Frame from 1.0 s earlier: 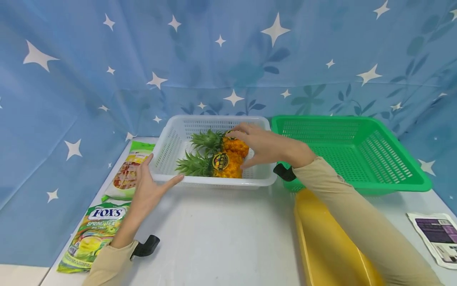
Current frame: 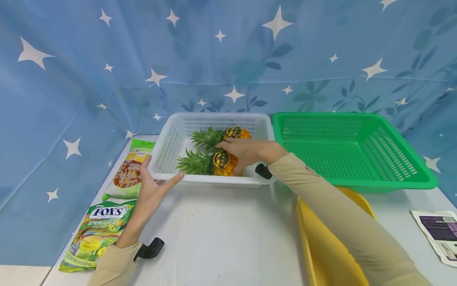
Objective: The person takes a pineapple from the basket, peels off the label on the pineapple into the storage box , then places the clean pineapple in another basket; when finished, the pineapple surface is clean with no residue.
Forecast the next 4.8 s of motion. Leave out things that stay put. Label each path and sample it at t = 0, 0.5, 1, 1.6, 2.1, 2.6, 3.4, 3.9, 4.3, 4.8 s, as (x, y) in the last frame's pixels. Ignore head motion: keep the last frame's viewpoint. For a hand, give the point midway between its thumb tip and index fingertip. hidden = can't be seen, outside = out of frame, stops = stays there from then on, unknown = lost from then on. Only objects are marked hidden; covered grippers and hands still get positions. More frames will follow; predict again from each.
small pineapple with green crown: (214, 164) (214, 163) (214, 163) (214, 161) (221, 148) (230, 189) (243, 222) (244, 221) stops
round black and gold label: (221, 159) (221, 159) (221, 159) (223, 157) (230, 144) (241, 184) (251, 214) stops
right hand: (227, 161) (228, 162) (227, 163) (230, 161) (237, 150) (250, 188) (261, 220) stops

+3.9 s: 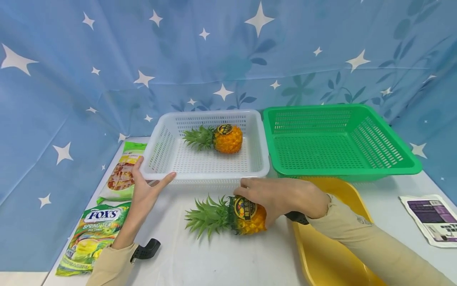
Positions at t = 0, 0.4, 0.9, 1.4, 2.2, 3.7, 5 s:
small pineapple with green crown: (236, 216) (236, 215) (237, 215) (237, 214) (243, 211) (243, 212) (244, 207)
round black and gold label: (245, 207) (245, 207) (245, 207) (245, 207) (248, 201) (247, 202) (305, 202)
left hand: (158, 166) (157, 168) (224, 213) (228, 216) (232, 206) (236, 209) (234, 209)
right hand: (254, 212) (253, 212) (253, 212) (252, 210) (243, 201) (249, 207) (310, 204)

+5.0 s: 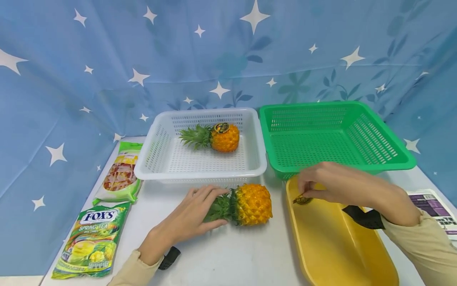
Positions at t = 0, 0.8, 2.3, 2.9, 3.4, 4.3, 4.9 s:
round black and gold label: (302, 199) (304, 216) hidden (303, 217) stops
right hand: (307, 201) (305, 213) unknown

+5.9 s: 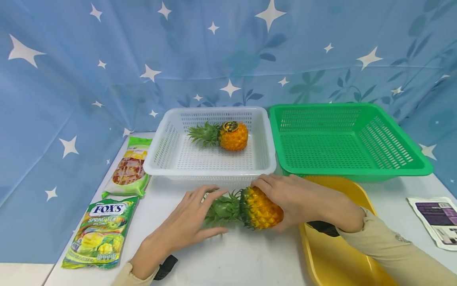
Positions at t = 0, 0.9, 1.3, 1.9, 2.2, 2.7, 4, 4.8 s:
small pineapple with green crown: (248, 208) (313, 147) (350, 130) (357, 140) (355, 146) (354, 152) stops
left hand: (231, 211) (255, 198) (295, 189) (296, 164) (296, 160) unknown
right hand: (264, 208) (339, 146) (372, 138) (378, 143) (374, 149) (371, 155) (371, 155) (375, 157)

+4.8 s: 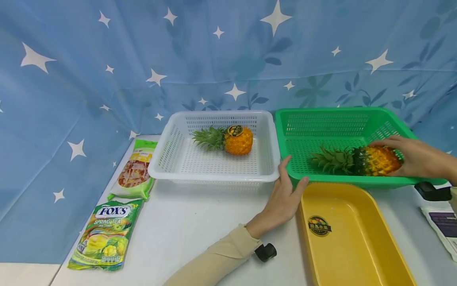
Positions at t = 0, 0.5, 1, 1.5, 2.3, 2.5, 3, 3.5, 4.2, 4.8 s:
right hand: (384, 163) (385, 160) (377, 147) (320, 145) (238, 125) (235, 120) (240, 132) (239, 139) (236, 146) (236, 145)

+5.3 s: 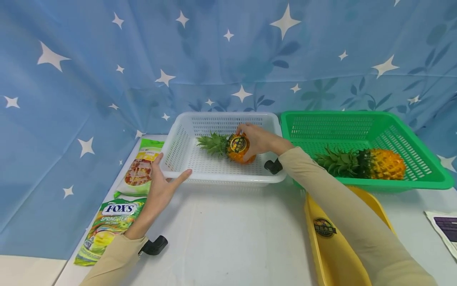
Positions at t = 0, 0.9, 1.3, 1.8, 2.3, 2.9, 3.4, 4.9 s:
small pineapple with green crown: (231, 147) (220, 133) (218, 159) (227, 203) (247, 218) (249, 218) stops
right hand: (242, 148) (235, 137) (236, 163) (244, 206) (262, 221) (264, 221) (265, 221) (257, 212)

